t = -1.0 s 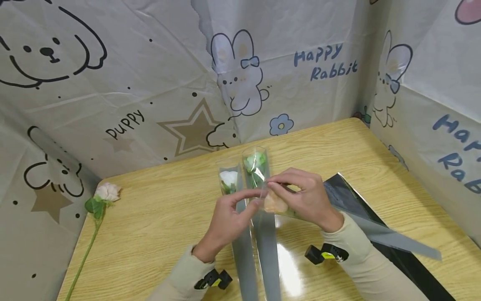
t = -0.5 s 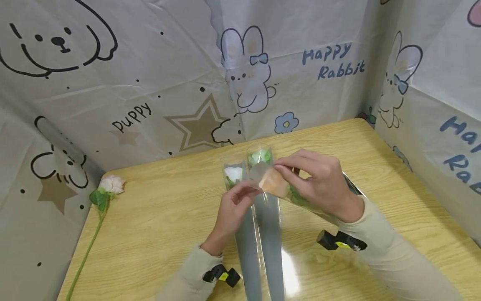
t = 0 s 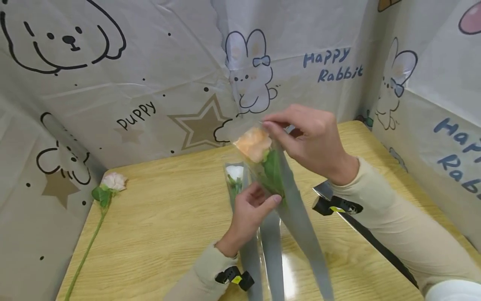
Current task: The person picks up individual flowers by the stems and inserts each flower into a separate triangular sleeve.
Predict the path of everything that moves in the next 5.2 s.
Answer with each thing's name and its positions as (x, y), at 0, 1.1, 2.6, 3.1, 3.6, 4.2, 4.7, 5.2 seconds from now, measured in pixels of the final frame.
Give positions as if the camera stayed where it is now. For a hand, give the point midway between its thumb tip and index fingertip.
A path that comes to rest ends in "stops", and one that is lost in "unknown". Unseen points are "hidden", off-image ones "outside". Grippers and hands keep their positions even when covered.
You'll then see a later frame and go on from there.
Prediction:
peach rose in gray sleeve: (289, 201) (213, 203) (218, 215) (217, 216) (212, 207) stops
black triangular sleeve: (372, 238) (372, 238) (372, 238) (348, 202) (353, 207) (350, 203) (332, 183) (303, 175)
left hand: (272, 187) (198, 170) (205, 185) (197, 181) (193, 172) (207, 170) (240, 184) (262, 193)
right hand: (260, 126) (282, 143) (315, 171) (321, 182) (316, 189) (308, 183) (284, 182) (260, 191)

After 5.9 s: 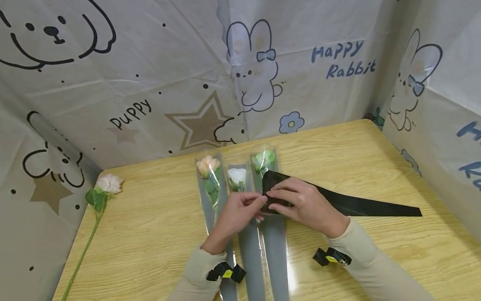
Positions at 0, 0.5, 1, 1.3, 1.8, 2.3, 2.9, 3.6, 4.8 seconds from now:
pale pink rose: (98, 212) (98, 212) (98, 212) (98, 212) (98, 212) (98, 212) (98, 212) (98, 212) (101, 197)
left hand: (263, 198) (263, 194) (257, 190) (258, 192) (259, 195) (258, 196) (258, 192) (187, 173) (102, 193)
right hand: (263, 199) (266, 197) (271, 194) (270, 199) (271, 199) (272, 197) (272, 192) (275, 191) (275, 190)

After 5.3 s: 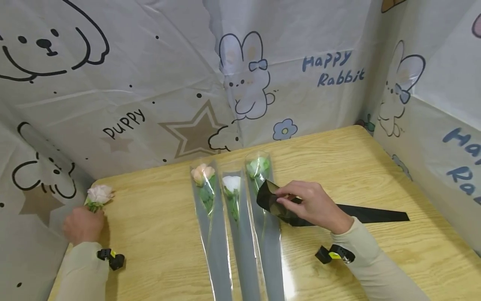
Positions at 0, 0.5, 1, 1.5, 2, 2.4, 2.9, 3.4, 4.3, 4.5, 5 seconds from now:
pale pink rose: (95, 206) (94, 205) (95, 205) (94, 199) (91, 181) (97, 177) (117, 170) (123, 163) (145, 168) (147, 168) (161, 169)
left hand: (96, 209) (93, 211) (94, 215) (91, 201) (92, 176) (93, 166) (111, 153) (112, 147) (127, 154) (128, 155) (141, 157)

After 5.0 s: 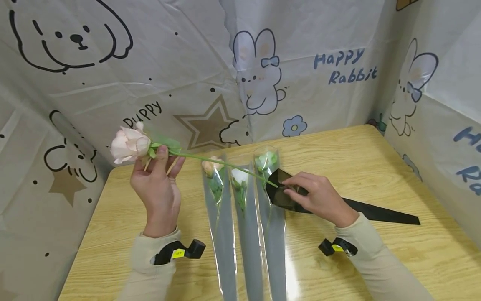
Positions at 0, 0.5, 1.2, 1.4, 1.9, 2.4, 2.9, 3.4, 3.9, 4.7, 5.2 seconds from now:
black triangular sleeve: (337, 206) (337, 205) (343, 213) (343, 213) (344, 213) (343, 212) (345, 213) (347, 210) (347, 207) (352, 207) (352, 208)
pale pink rose: (177, 152) (205, 159) (236, 170) (243, 174) (253, 178) (258, 181) (268, 189) (272, 190) (274, 192) stops
left hand: (158, 143) (190, 151) (224, 162) (232, 166) (243, 172) (248, 175) (260, 182) (262, 185) (264, 189) (248, 197) (270, 201)

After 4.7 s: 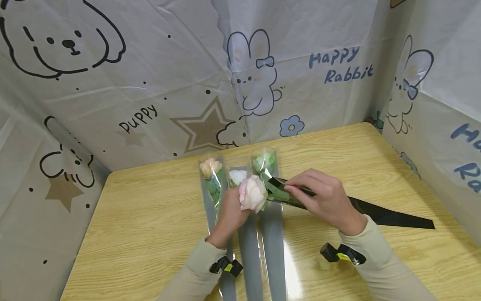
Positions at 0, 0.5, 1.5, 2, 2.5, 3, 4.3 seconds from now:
black triangular sleeve: (349, 207) (350, 209) (345, 208) (350, 219) (354, 220) (360, 221) (360, 218)
pale pink rose: (273, 196) (272, 197) (269, 202) (278, 209) (279, 207) (278, 193) (283, 197)
left hand: (246, 199) (268, 203) (274, 196) (282, 206) (284, 208) (270, 207) (252, 193)

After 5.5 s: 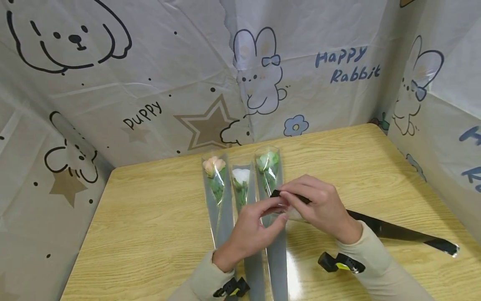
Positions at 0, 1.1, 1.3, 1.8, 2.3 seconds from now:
black triangular sleeve: (361, 222) (330, 224) (323, 215) (313, 200) (303, 214)
pale pink rose: (301, 212) (295, 209) (290, 200) (302, 163) (299, 173)
left hand: (282, 206) (264, 197) (251, 187) (202, 175) (197, 188)
right hand: (273, 192) (284, 205) (283, 198) (293, 156) (295, 165)

